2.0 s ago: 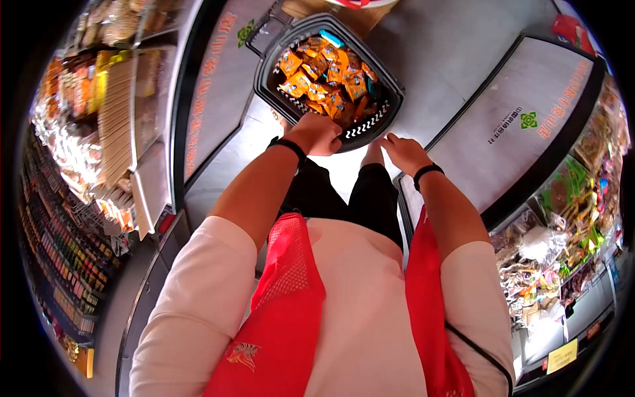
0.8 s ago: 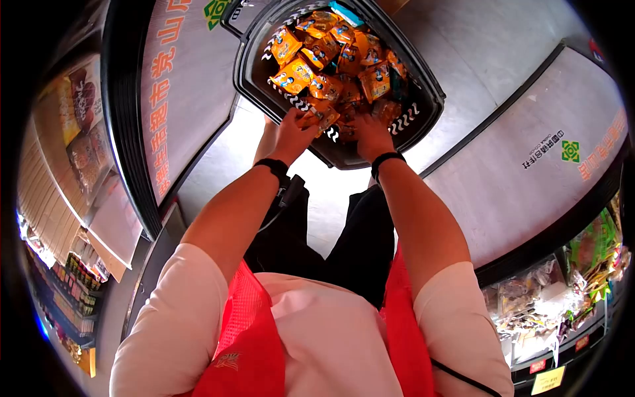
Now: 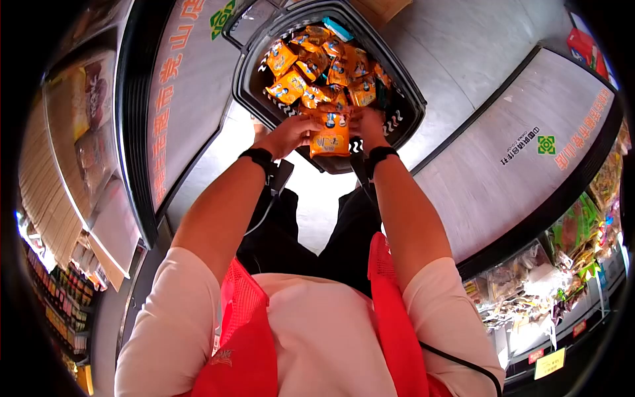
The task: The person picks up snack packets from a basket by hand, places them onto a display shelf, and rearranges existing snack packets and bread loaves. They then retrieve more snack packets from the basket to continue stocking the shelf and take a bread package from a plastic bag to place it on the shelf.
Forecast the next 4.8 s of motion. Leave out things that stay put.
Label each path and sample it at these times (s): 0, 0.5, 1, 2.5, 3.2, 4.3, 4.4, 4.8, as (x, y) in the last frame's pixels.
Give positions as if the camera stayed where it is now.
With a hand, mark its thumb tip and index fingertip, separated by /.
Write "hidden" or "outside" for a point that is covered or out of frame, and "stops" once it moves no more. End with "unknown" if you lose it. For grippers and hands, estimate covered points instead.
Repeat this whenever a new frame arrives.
orange snack packet: (329, 133) (287, 149) (242, 254) (85, 354) (76, 304) (86, 310) (85, 311) (91, 313)
small bunch of orange snack packets: (355, 117) (349, 102) (297, 205) hidden hidden hidden hidden hidden
left hand: (317, 124)/(324, 125) (280, 139)/(288, 133) (215, 263)/(231, 216) (78, 350)/(72, 338) (73, 305)/(71, 284) (83, 312)/(84, 288) stops
right hand: (354, 115)/(354, 109) (346, 115)/(358, 102) (296, 217)/(285, 174) unknown

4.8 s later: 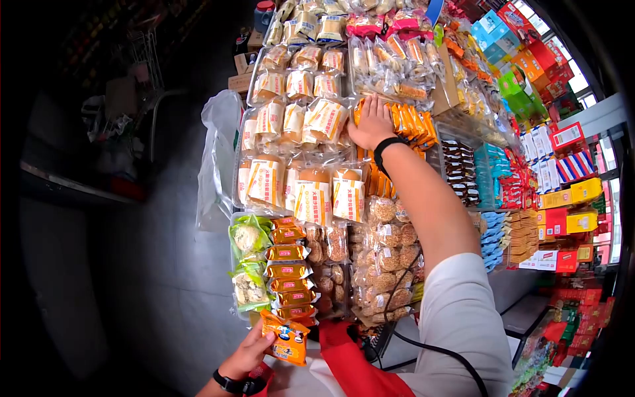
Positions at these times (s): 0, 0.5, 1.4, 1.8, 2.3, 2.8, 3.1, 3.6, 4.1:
orange snack packet: (286, 339) (279, 342) (356, 288) (397, 298) (375, 293) (365, 286) (366, 284) (405, 277) (438, 159)
orange snack packet with white label: (391, 160) (391, 160) (391, 160) (388, 157) (426, 161) (428, 157) stops
left hand: (271, 332)/(276, 312) (266, 337)/(273, 318) (332, 287)/(330, 270) (374, 300)/(369, 281) (354, 296)/(350, 278) (349, 292)/(345, 274) (348, 288)/(344, 269) (377, 280)/(369, 260) (360, 312)/(356, 288)
right hand: (350, 121)/(371, 96) (353, 140)/(373, 112) (405, 233)/(399, 218) (393, 169)/(402, 163) (428, 164)/(435, 155) (430, 156)/(445, 130) (438, 155)/(452, 137) (402, 278)/(394, 256) (434, 157)/(441, 159)

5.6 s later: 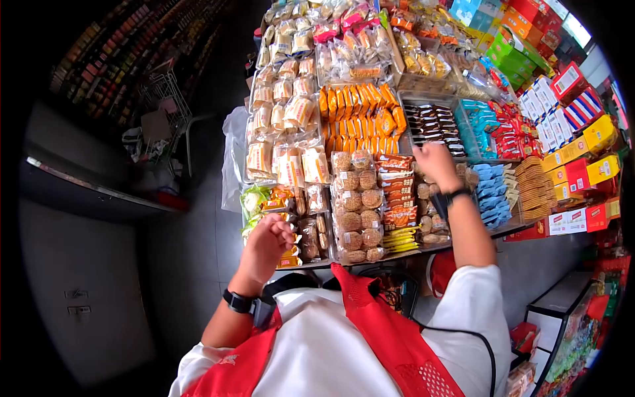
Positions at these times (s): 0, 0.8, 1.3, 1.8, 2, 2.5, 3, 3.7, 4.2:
bunch of orange snack packets: hidden hidden hidden hidden hidden hidden (386, 309) (380, 310) (377, 327)
left hand: (267, 218)/(279, 222) (325, 290)/(323, 292) (345, 343)/(342, 345) (382, 339)/(379, 339) (373, 324)/(370, 321) (375, 294)/(372, 284) (377, 311)/(376, 305) (383, 305)/(386, 297) (373, 321)/(372, 311)
right hand: (414, 147)/(425, 158) (356, 396)/(358, 396) outside (372, 384)/(371, 386) (373, 374)/(371, 374) (391, 316)/(401, 311) (389, 310)/(395, 304) (378, 315)/(388, 314) (381, 333)/(386, 328)

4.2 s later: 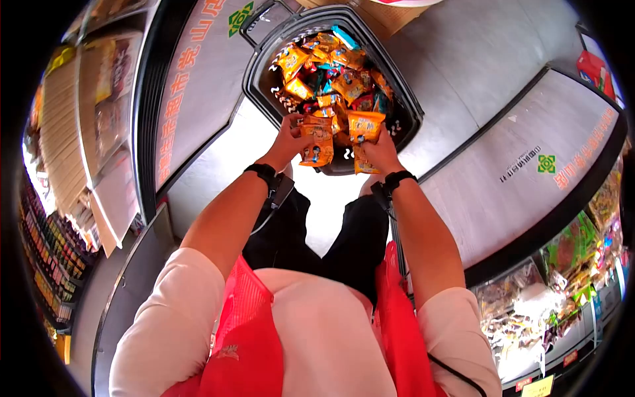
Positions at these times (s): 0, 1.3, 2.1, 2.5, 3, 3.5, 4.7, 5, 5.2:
bunch of orange snack packets: (342, 139) (110, 350) (77, 333) hidden hidden hidden hidden hidden hidden
left hand: (313, 137)/(305, 120) (107, 350)/(85, 309) (83, 326)/(72, 313) unknown
right hand: (363, 140)/(368, 125) (118, 359)/(99, 336) unknown

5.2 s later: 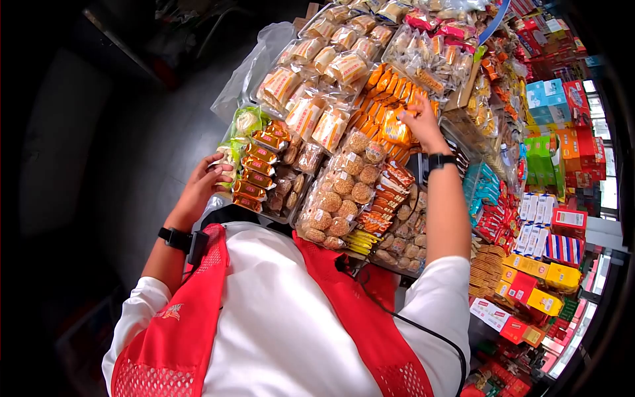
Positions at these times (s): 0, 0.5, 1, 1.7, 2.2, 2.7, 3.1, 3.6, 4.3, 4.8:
bunch of orange snack packets: (399, 127) (393, 119) (406, 124) (405, 121) (407, 119) (411, 124) stops
left hand: (219, 170)/(224, 157) (250, 163)/(256, 148) (405, 133)/(399, 112) (407, 116)/(396, 121) (406, 126)/(391, 115) (406, 135)/(395, 110) (397, 121)/(393, 105) (336, 242)/(350, 241) (248, 295)/(246, 297) (294, 299)/(294, 300)
right hand: (401, 114)/(415, 97) (392, 122)/(395, 106) (408, 128)/(418, 122) (410, 139)/(415, 131) (410, 143)/(414, 133) (409, 150)/(420, 130) (433, 213)/(441, 203) (390, 286)/(396, 280) (281, 344)/(284, 339) (287, 330)/(286, 330)

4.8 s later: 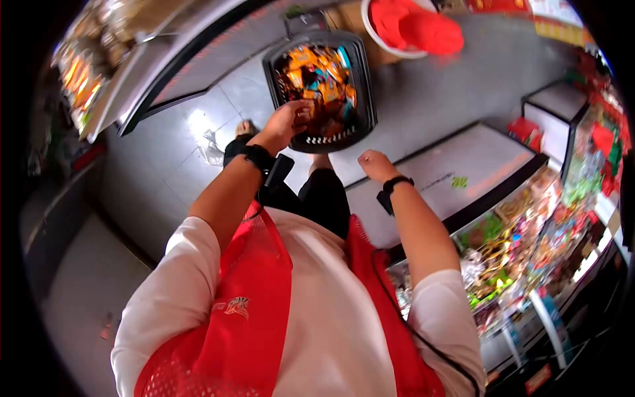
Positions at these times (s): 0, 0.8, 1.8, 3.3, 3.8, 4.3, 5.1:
stack of orange snack packets: hidden (317, 103) (319, 102) (40, 209) hidden hidden hidden
left hand: (304, 102)/(308, 105) (314, 109)/(298, 100) (306, 97)/(313, 99) unknown
right hand: (359, 158)/(360, 159) (326, 91)/(339, 85) (329, 95)/(324, 94) (38, 218)/(36, 171) unknown

